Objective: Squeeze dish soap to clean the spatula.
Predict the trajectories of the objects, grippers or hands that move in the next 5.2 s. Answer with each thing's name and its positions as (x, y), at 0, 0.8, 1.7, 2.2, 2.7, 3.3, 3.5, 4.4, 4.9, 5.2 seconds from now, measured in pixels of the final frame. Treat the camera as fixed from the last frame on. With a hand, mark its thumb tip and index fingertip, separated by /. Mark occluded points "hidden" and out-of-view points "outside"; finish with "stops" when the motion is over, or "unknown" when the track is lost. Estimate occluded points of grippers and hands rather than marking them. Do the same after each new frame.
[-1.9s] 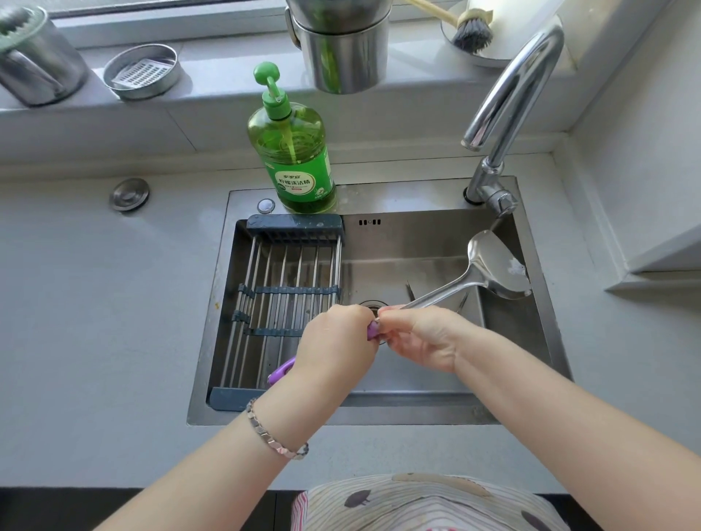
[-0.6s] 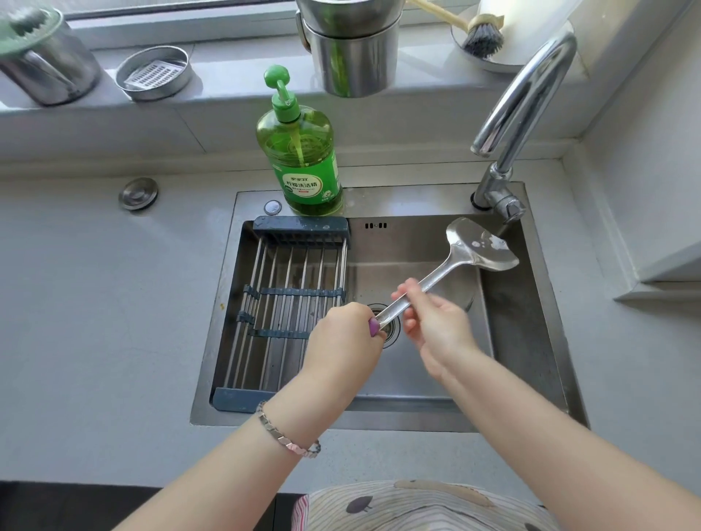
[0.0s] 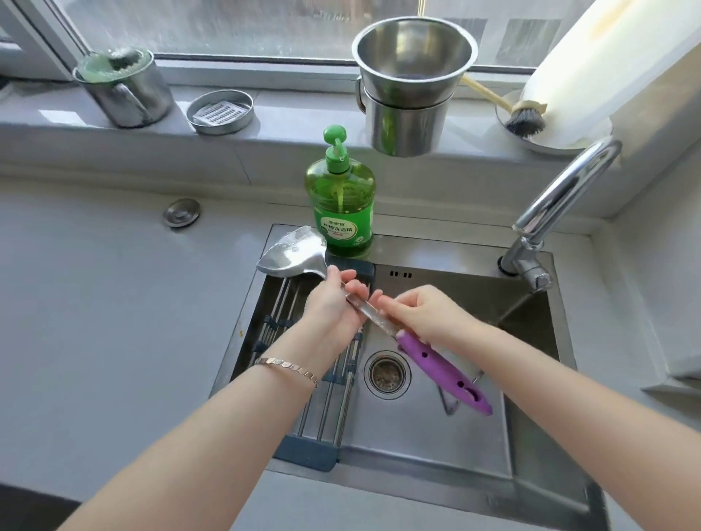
steel spatula with purple handle: (369, 311) (325, 279) (329, 282) (325, 269) (352, 276) (342, 300) (358, 312) (352, 304) (366, 311) (372, 326)
left hand: (333, 266)/(355, 273) (294, 244)/(312, 248) (305, 246)/(319, 252) (292, 232)/(310, 238) (278, 241)/(304, 253) (268, 252)/(299, 263) (289, 275)/(317, 292) (284, 266)/(312, 281) (303, 252)/(325, 280) (309, 259)/(331, 286)
right hand: (375, 294)/(380, 328) (328, 141)/(326, 151) (326, 129)/(330, 149) (338, 129)/(330, 158) (377, 318)/(384, 279) (400, 317)/(402, 304) (401, 315)/(404, 298) (416, 312)/(427, 309) (403, 320)/(427, 374) (389, 313)/(385, 345)

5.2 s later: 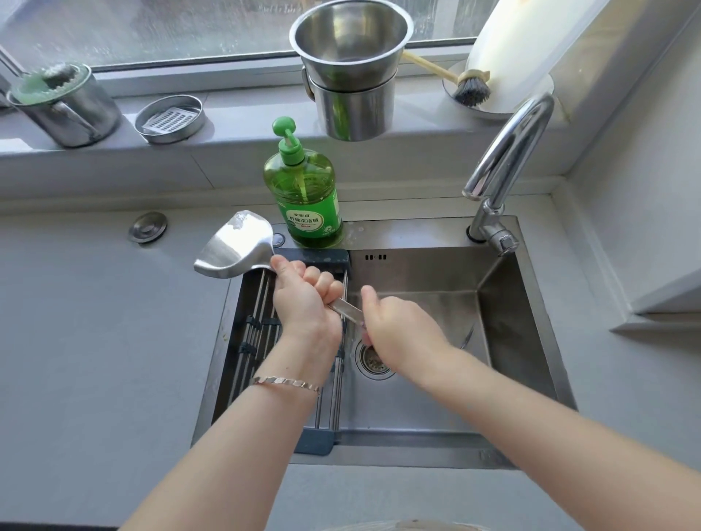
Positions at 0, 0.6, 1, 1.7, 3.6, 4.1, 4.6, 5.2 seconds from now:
steel spatula with purple handle: (342, 308) (321, 311) (299, 312) (316, 320) hidden (333, 325) (369, 335) (374, 335)
left hand: (272, 252)/(296, 275) (255, 265)/(274, 276) (240, 296)/(268, 290) (244, 285)/(273, 303) unknown
right hand: (357, 293)/(358, 325) (348, 330)/(382, 346) (402, 312)/(397, 345) (372, 348)/(375, 317) unknown

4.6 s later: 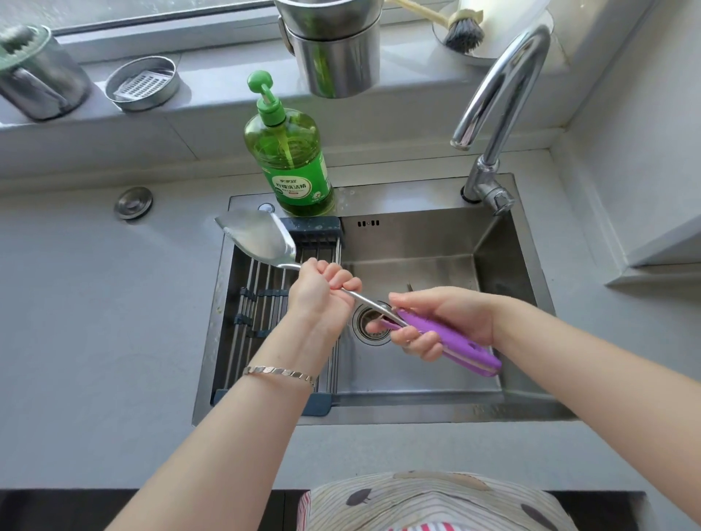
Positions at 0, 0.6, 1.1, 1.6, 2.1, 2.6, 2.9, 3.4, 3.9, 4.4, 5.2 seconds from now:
steel spatula with purple handle: (358, 297) (363, 297) (372, 282) (306, 251) (300, 239) (303, 232) (296, 232) (321, 232) (347, 254) (361, 275) (370, 284)
left hand: (318, 261)/(318, 273) (331, 248)/(332, 262) (374, 320)/(360, 316) (292, 252)/(283, 264) (287, 231)/(272, 242) (287, 228)/(277, 244) (280, 227)/(269, 243) (302, 251)/(287, 258) (322, 273)/(321, 276) (354, 313)/(347, 307) (361, 302)/(337, 313)
right hand: (379, 301)/(369, 333) (378, 311)/(362, 329) (363, 288)/(340, 304) (294, 137)/(298, 162) (254, 86)/(244, 100) (256, 88)/(252, 100) (254, 80)/(249, 100) (288, 277)/(294, 229) (333, 272)/(351, 234) (363, 278)/(382, 233) (365, 310)/(381, 262)

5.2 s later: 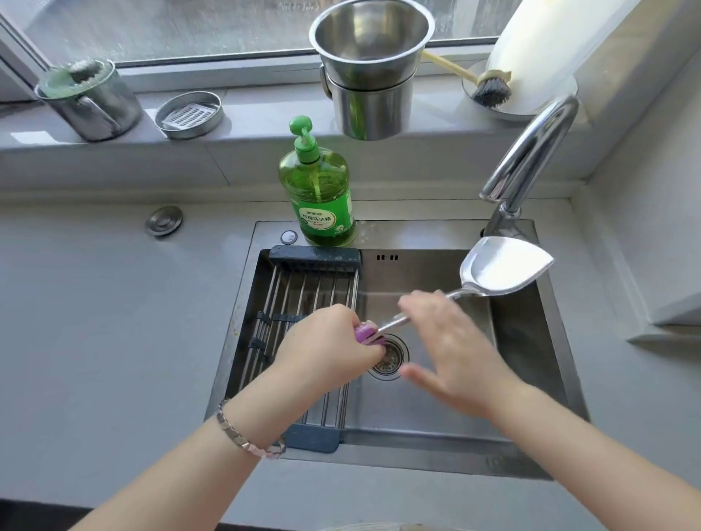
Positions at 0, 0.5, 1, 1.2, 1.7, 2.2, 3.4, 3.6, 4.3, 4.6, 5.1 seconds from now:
steel spatula with purple handle: (392, 324) (416, 317) (397, 316) (385, 324) (385, 337) (281, 336) (264, 289) (260, 282) (305, 305) (313, 327) (303, 341)
left hand: (382, 341)/(357, 350) (360, 319)/(353, 313) (360, 322)/(348, 322) (358, 337)/(353, 333) (353, 361)/(344, 356) (352, 303)/(332, 326) (324, 263)/(293, 285) (323, 257)/(292, 281) (385, 285)/(344, 299) (391, 311)/(353, 326) (387, 328)/(344, 341)
right hand: (387, 352)/(403, 301) (361, 383)/(380, 311) (397, 325)/(413, 281) (382, 348)/(397, 291) (456, 318)/(436, 306) (350, 259)/(345, 252) (292, 119)/(293, 139) (319, 123)/(301, 150) (378, 324)/(403, 281) (389, 336)/(407, 274) (407, 395)/(409, 330)

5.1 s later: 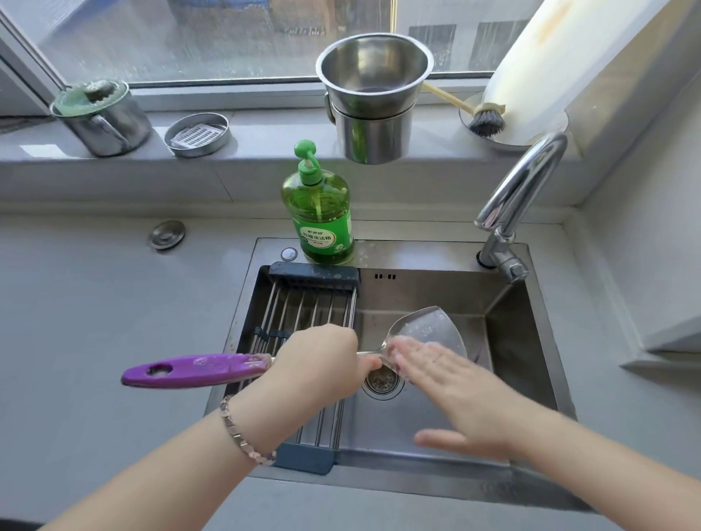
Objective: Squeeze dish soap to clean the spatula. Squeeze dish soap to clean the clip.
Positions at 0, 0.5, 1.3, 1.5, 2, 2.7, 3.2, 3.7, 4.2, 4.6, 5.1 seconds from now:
steel spatula with purple handle: (301, 360) (318, 368) (327, 369) (339, 367) (323, 364) (322, 373) (303, 361) (327, 368) (416, 358) (398, 372) (397, 369)
small steel tongs (clip): (445, 385) (445, 385) (445, 385) (445, 385) (445, 385) (445, 385) (445, 385) (445, 385) (445, 385) (445, 385) (458, 392)
left hand: (384, 349)/(341, 362) (396, 363)/(356, 366) (401, 380)/(350, 373) (412, 382)/(364, 372) (396, 373)/(345, 378) (397, 360)/(352, 374) (376, 348)/(338, 363) (374, 369)/(352, 374) (424, 349)/(435, 354) (399, 375)/(405, 371) (401, 376)/(401, 367)
right hand: (403, 418)/(406, 351) (394, 392)/(414, 346) (437, 371)/(431, 370) (406, 400)/(430, 390) (422, 336)/(450, 355) (425, 375)/(433, 350) (426, 399)/(425, 359) (484, 368)/(483, 341) (505, 384)/(494, 380) (469, 385)/(461, 383) (472, 393)/(465, 392)

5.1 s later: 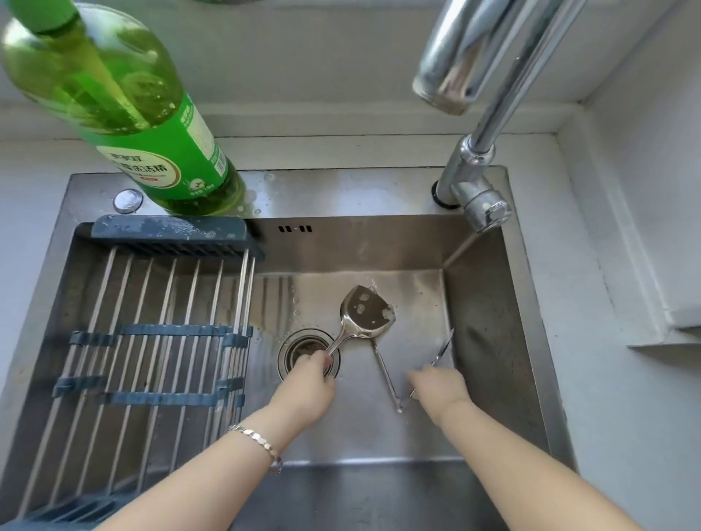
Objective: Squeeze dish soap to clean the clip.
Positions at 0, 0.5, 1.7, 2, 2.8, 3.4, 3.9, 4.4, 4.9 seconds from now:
steel spatula with purple handle: (320, 365) (285, 396) stops
small steel tongs (clip): (407, 374) (340, 384) (94, 232) (87, 246) (70, 296) (137, 378) (158, 451) (198, 448) (111, 505)
left hand: (326, 373)/(329, 355) (357, 379)/(342, 339) (88, 231)/(116, 236) (82, 244)/(106, 248) (40, 325)/(66, 337) (133, 401)/(87, 461) (160, 460)/outside (214, 515)/outside outside
right hand: (424, 379)/(415, 374) (334, 384)/(344, 380) outside outside outside outside/(176, 263) outside/(122, 373) outside/(185, 367) outside/(158, 386)

